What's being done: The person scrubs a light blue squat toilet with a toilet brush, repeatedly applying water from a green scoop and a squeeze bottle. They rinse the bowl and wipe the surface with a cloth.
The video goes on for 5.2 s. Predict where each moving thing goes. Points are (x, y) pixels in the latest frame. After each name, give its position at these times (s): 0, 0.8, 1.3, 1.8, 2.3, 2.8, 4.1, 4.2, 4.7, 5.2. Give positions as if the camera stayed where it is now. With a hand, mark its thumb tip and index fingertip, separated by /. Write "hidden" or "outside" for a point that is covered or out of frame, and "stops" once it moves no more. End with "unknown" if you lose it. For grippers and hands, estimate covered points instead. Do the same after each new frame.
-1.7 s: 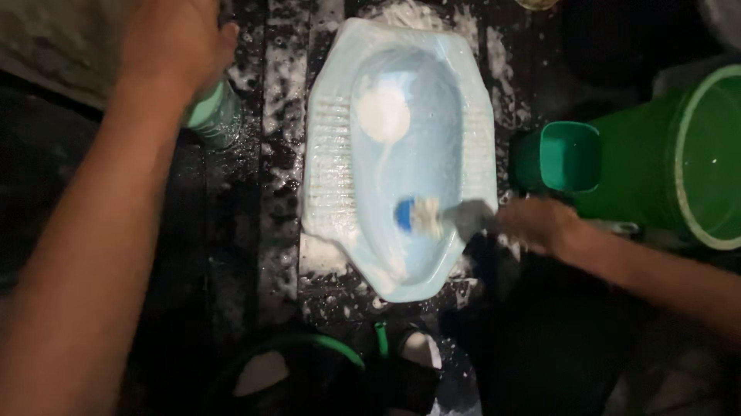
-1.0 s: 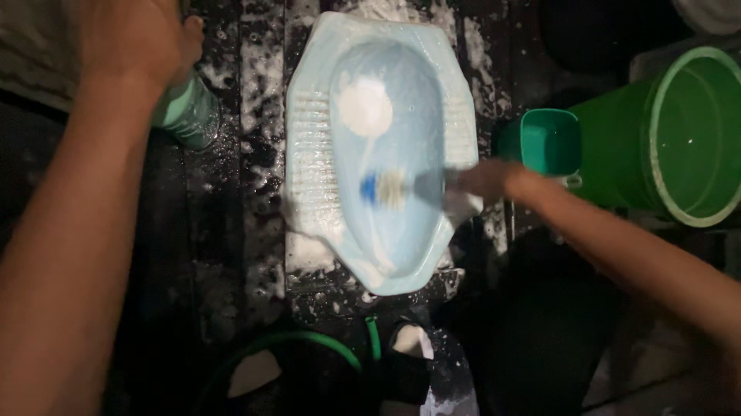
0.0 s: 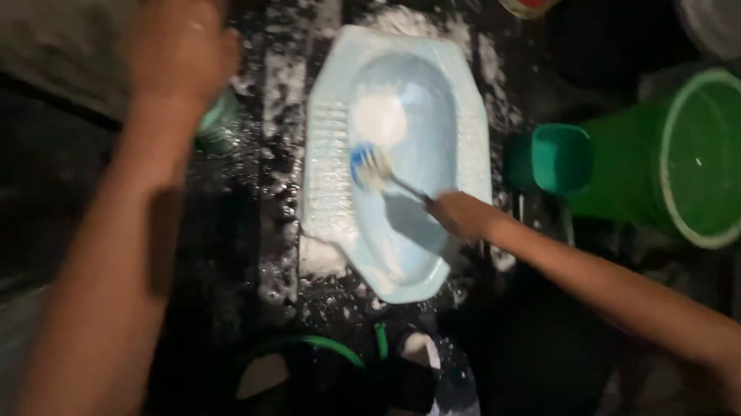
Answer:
toilet brush with blue and white bristles: (401, 184) (387, 203) (394, 211) (363, 158) (381, 139) (380, 74) (366, 179) (370, 189) (376, 212) (384, 117)
left hand: (227, 39)/(207, 27) (227, 35)/(217, 12) (225, 26)/(212, 3) (222, 24)/(206, 7) (221, 30)/(207, 14) (231, 33)/(212, 15) (216, 16)/outside (226, 18)/(211, 1) (213, 23)/(203, 4) (228, 33)/(214, 10)
right hand: (431, 211)/(433, 217) (423, 203)/(429, 191) (428, 209)/(424, 190) (399, 158)/(402, 146) (414, 157)/(420, 150) (409, 105)/(417, 118) (396, 180)/(393, 171) (399, 190)/(398, 176) (405, 210)/(425, 205) (408, 140)/(423, 150)

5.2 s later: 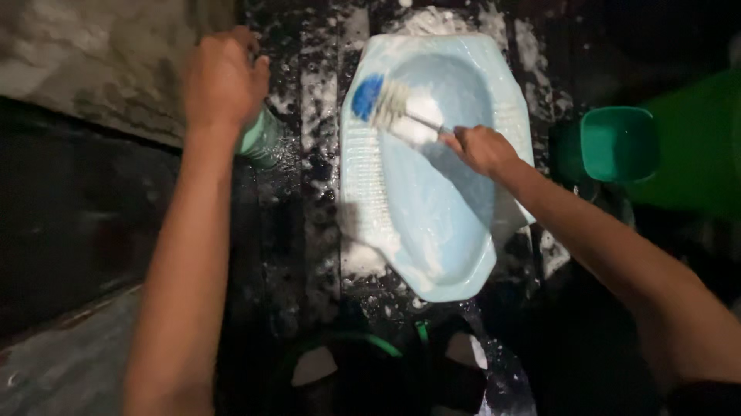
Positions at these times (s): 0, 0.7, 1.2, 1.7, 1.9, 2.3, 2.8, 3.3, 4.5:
toilet brush with blue and white bristles: (417, 119) (415, 220) (400, 144) (422, 173) (403, 212) (408, 110) (405, 85) (466, 131) (465, 224)
left hand: (263, 64)/(251, 46) (258, 56)/(245, 38) (259, 64)/(245, 46) (258, 67)/(246, 57) (254, 56)/(242, 41) (297, 88)/(293, 83) (411, 170)/(401, 151) (402, 163)/(412, 139) (395, 223)/(402, 210)
right hand: (442, 139)/(460, 147) (444, 212)/(455, 198) (430, 155)/(445, 153) (449, 174)/(465, 171) (439, 207)/(451, 191) (440, 128)/(454, 131) (410, 113)/(402, 146) (602, 21)/(584, 45) (568, 156)/(563, 120)

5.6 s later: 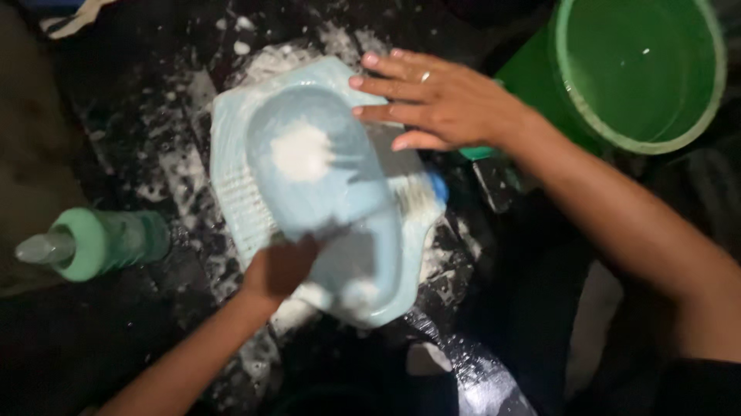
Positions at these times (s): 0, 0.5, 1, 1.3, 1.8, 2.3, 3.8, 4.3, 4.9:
toilet brush with blue and white bristles: (376, 210) (362, 206) (312, 135) (327, 139) (301, 133) (237, 142) (306, 238) (370, 278) (437, 281)
left hand: (304, 252)/(307, 236) (295, 253)/(295, 235) (276, 196)/(260, 206) (287, 192)/(275, 201) (266, 191)/(252, 204) (266, 212)/(259, 206) (106, 239)/(58, 222) (139, 250)/(81, 217) (131, 255)/(70, 235)
right hand: (395, 154)/(359, 114) (399, 159)/(359, 105) (446, 49)/(432, 22) (438, 69)/(421, 42) (433, 79)/(416, 54) (431, 90)/(406, 72) (330, 237)/(339, 218) (390, 263)/(391, 236) (450, 270)/(442, 244)

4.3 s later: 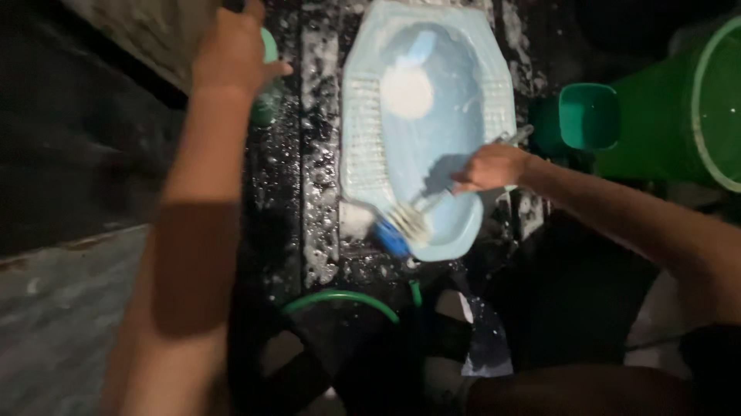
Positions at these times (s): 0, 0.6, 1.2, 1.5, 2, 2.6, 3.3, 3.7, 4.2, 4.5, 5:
toilet brush with blue and white bristles: (428, 205) (490, 227) (459, 195) (437, 146) (397, 121) (391, 150) (386, 100) (386, 87) (417, 149) (406, 152) (405, 69)
left hand: (283, 73)/(255, 15) (279, 72)/(242, 25) (280, 70)/(250, 22) (276, 72)/(239, 21) (284, 74)/(248, 28) (279, 68)/(245, 28) (281, 72)/(245, 32) (283, 70)/(248, 29) (285, 66)/(248, 23) (285, 67)/(247, 26) (286, 70)/(251, 31)
right hand: (457, 196)/(461, 178) (509, 220)/(506, 200) (481, 189)/(492, 174) (464, 151)/(466, 161) (434, 127)/(435, 116) (417, 155)/(427, 148) (410, 114)/(420, 120) (407, 107)/(414, 120) (439, 144)/(437, 130) (433, 149)/(437, 136) (428, 92)/(442, 109)

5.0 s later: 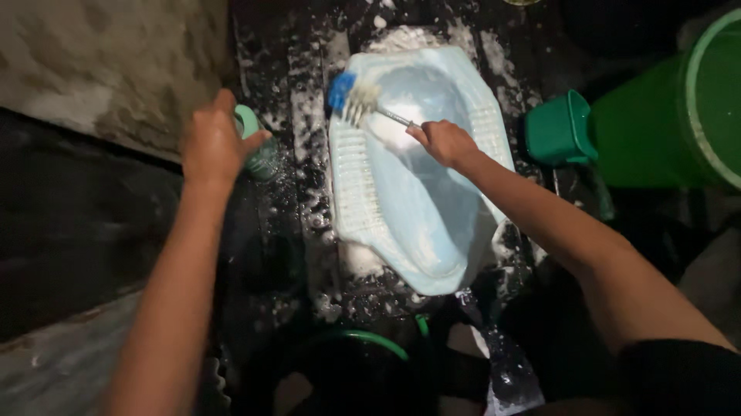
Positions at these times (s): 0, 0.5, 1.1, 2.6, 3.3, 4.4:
toilet brush with blue and white bristles: (387, 113) (383, 157) (424, 92) (258, 43) (254, 59) (258, 55)
green square water scoop: (559, 131) (559, 131) (559, 131) (476, 200) (408, 215) (383, 130)
left hand: (266, 139)/(231, 113) (263, 136)/(225, 112) (302, 111)/(272, 86) (269, 53)/(264, 77) (261, 65)/(254, 81) (265, 66)/(259, 81)
right hand: (410, 133)/(429, 144) (410, 161)/(419, 157) (436, 128)/(428, 136) (493, 244)/(491, 263) (438, 260)/(439, 269) (416, 162)/(423, 172)

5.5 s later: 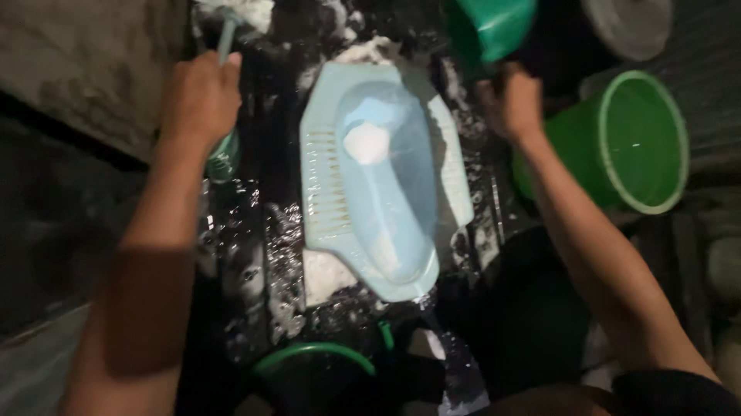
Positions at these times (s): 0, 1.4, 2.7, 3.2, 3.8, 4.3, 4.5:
green square water scoop: (491, 28) (628, 131) (513, 206) (514, 184) (492, 97) (472, 103) (494, 162)
left hand: (236, 53)/(226, 79) (235, 57)/(224, 77) (231, 54)/(226, 77) (231, 51)/(225, 76) (232, 57)/(225, 83) (227, 53)/(222, 81) (199, 63)/(210, 84)
right hand: (485, 83)/(497, 75) (667, 181)/(671, 190) (512, 234)/(509, 238) (515, 214)/(513, 217) (492, 127)/(489, 133) (488, 149)/(484, 153) (513, 223)/(506, 235)

